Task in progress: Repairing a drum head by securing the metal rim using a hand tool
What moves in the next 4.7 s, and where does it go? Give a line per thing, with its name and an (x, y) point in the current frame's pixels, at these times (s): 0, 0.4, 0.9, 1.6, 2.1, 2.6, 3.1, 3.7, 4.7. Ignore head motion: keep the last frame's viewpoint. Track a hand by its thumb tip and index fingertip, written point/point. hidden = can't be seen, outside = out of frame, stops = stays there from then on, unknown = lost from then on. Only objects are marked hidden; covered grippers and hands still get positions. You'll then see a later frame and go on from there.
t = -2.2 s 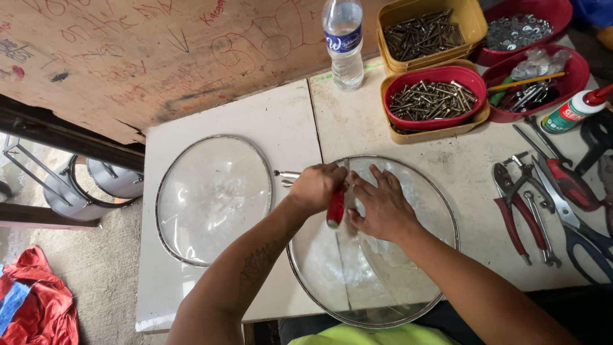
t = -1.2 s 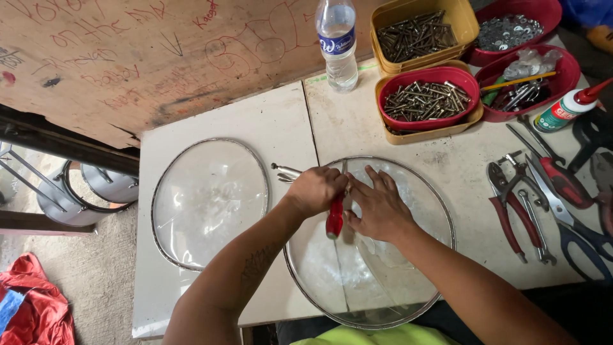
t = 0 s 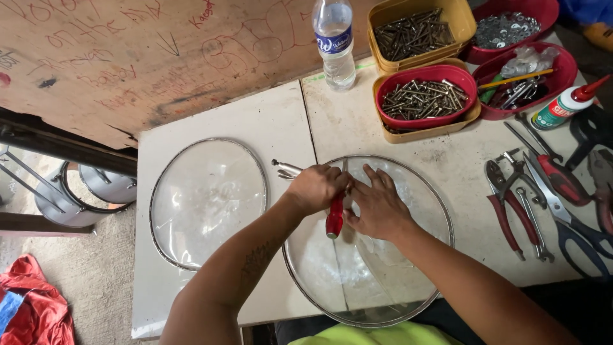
locking pliers with red-handled screwdriver: (331, 194) (330, 190) (333, 193) (332, 191) (330, 193) (307, 200) (317, 198) (319, 196) (320, 190)
left hand: (345, 188)/(341, 184) (343, 181)/(339, 181) (346, 187)/(342, 185) (346, 183)/(342, 182) (342, 189)/(340, 185) (321, 197)/(314, 193) (329, 193)/(324, 192) (329, 192)/(325, 191) (332, 186)/(326, 184)

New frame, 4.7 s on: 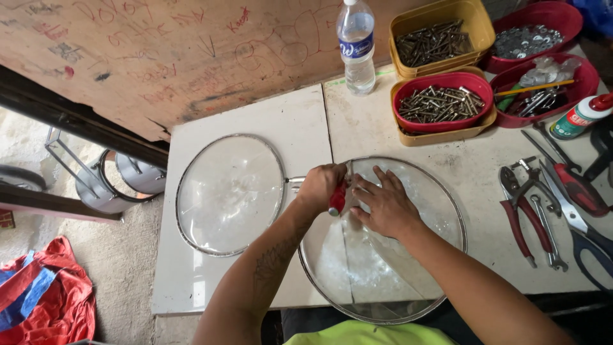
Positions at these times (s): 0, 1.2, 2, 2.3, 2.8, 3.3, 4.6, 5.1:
right hand: (353, 210)/(354, 190) (353, 210)/(355, 193) (355, 209)/(358, 191) (354, 209)/(358, 191) (354, 209)/(359, 191) (355, 209)/(357, 190) outside outside

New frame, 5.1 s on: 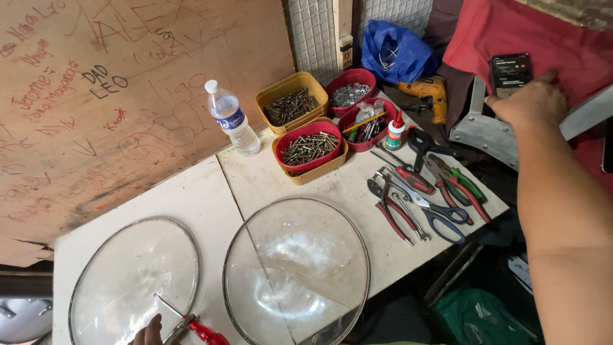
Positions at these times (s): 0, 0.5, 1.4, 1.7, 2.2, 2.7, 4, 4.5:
locking pliers with red-handled screwdriver: hidden (188, 323) (129, 327) (219, 252) (250, 247) (251, 245) (253, 242) (255, 241)
right hand: (485, 100)/(552, 77) (402, 183)/(423, 150) (285, 263)/(282, 246) stops

